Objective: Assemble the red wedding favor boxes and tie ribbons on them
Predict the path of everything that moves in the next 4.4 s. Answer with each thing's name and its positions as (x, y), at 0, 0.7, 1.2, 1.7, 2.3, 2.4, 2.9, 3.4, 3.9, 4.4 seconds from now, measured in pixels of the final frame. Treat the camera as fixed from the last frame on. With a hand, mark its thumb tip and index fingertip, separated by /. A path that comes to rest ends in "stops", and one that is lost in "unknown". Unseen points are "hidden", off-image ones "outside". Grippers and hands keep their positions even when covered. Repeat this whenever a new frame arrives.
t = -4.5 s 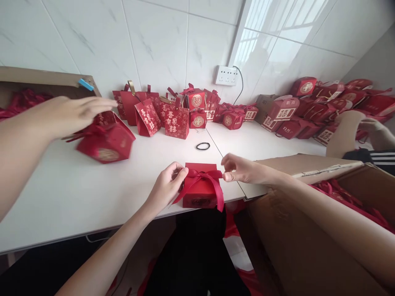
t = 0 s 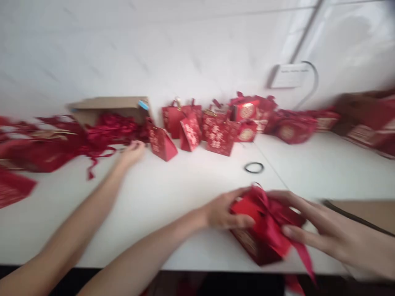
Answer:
red hexagonal favor box with ribbon bow: (267, 225) (254, 208) (262, 216) (257, 197) (262, 198) (261, 199) (268, 202) (266, 202) (265, 203) (270, 206)
left hand: (258, 224)/(260, 196) (234, 179)/(241, 177) (250, 226)/(248, 176) (237, 180)/(240, 175) (253, 229)/(253, 233) (251, 222)/(248, 221) (259, 181)/(251, 176) (249, 182)/(234, 194) (243, 187)/(234, 201) (247, 193)/(241, 197)

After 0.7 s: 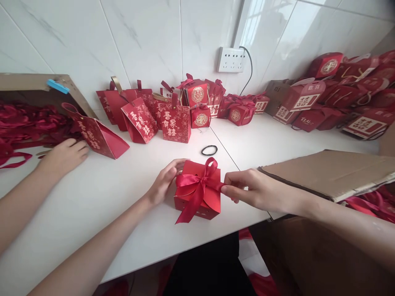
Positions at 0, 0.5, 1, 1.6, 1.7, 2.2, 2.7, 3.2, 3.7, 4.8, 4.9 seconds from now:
red hexagonal favor box with ribbon bow: (199, 190) (206, 195) (201, 179) (204, 179) (204, 181) (208, 182) (208, 182) (208, 183) (209, 185) (213, 185) (213, 185)
left hand: (178, 167)/(191, 163) (194, 209)/(195, 160) (182, 167)/(187, 161) (195, 211)/(196, 215) (190, 206)/(190, 205) (201, 163)/(197, 160) (193, 166)/(180, 182) (189, 172)/(181, 188) (192, 177)/(186, 183) (205, 184)/(213, 182) (205, 184)/(213, 182)
right hand: (220, 189)/(234, 201) (222, 168)/(221, 167) (221, 170)/(226, 179) (210, 200)/(198, 185) (212, 195)/(201, 188) (227, 169)/(229, 164) (221, 166)/(234, 184) (220, 170)/(239, 184) (207, 202)/(201, 191) (226, 170)/(232, 184) (222, 171)/(242, 192)

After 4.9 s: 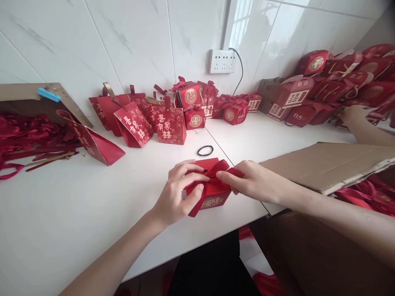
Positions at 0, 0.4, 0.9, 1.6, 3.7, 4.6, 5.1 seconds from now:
left hand: (200, 184)/(208, 182) (199, 186)/(208, 176) (199, 185)/(208, 178) (201, 188)/(208, 182) (201, 185)/(208, 177) (201, 187)/(209, 175) (190, 174)/(184, 165)
right hand: (216, 170)/(238, 190) (217, 189)/(220, 183) (217, 202)/(232, 205) (228, 142)/(236, 159) unknown

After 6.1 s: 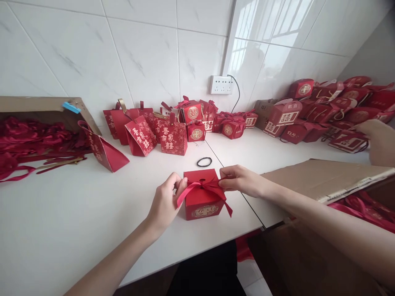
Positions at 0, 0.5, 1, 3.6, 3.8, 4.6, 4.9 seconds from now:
red hexagonal favor box with ribbon bow: (202, 194) (204, 194) (205, 198) (208, 203) stops
left hand: (186, 180)/(176, 193) (193, 186)/(187, 192) (189, 184)/(204, 185) unknown
right hand: (219, 182)/(228, 184) (196, 213)/(192, 199) (208, 220)/(205, 219) (231, 255)/(240, 235) (222, 213)/(229, 211) (210, 214)/(198, 186) (220, 176)/(210, 167)

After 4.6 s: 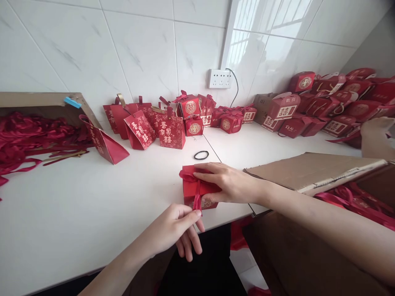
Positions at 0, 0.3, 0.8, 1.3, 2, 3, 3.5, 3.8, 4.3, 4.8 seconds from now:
left hand: (204, 210)/(201, 232) (182, 208)/(174, 222) (189, 168)/(178, 183) (192, 175)/(183, 184) (193, 176)/(201, 177) (202, 176)/(201, 179) (200, 184)/(205, 184) (199, 183)/(205, 185) (197, 178)/(204, 184) (192, 169)/(205, 183)
right hand: (202, 200)/(192, 176) (210, 164)/(202, 157) (211, 173)/(220, 180) (205, 182)/(204, 166) (199, 191)/(192, 182) (201, 205)/(201, 210) (202, 204)/(201, 211) (201, 212)/(199, 221) (209, 179)/(229, 189) (213, 195)/(233, 206)

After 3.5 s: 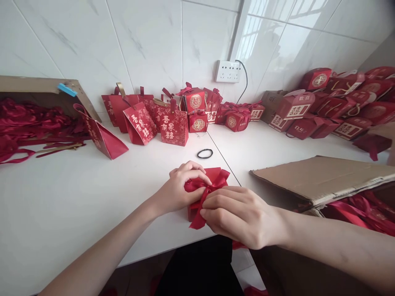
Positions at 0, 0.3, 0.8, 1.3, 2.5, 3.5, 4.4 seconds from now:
red hexagonal favor box with ribbon bow: (206, 194) (206, 193) (206, 195) (206, 195) (206, 202) (208, 205) (233, 201)
left hand: (205, 187)/(210, 187) (204, 186)/(210, 188) (202, 180)/(210, 187) (198, 171)/(211, 186) (193, 178)/(183, 191) (204, 187)/(192, 193) (208, 210)/(205, 206)
right hand: (209, 214)/(207, 221) (208, 223)/(205, 233) (216, 182)/(238, 194) (220, 201)/(243, 214) (215, 181)/(228, 192) (223, 181)/(231, 189) (239, 213)/(244, 190)

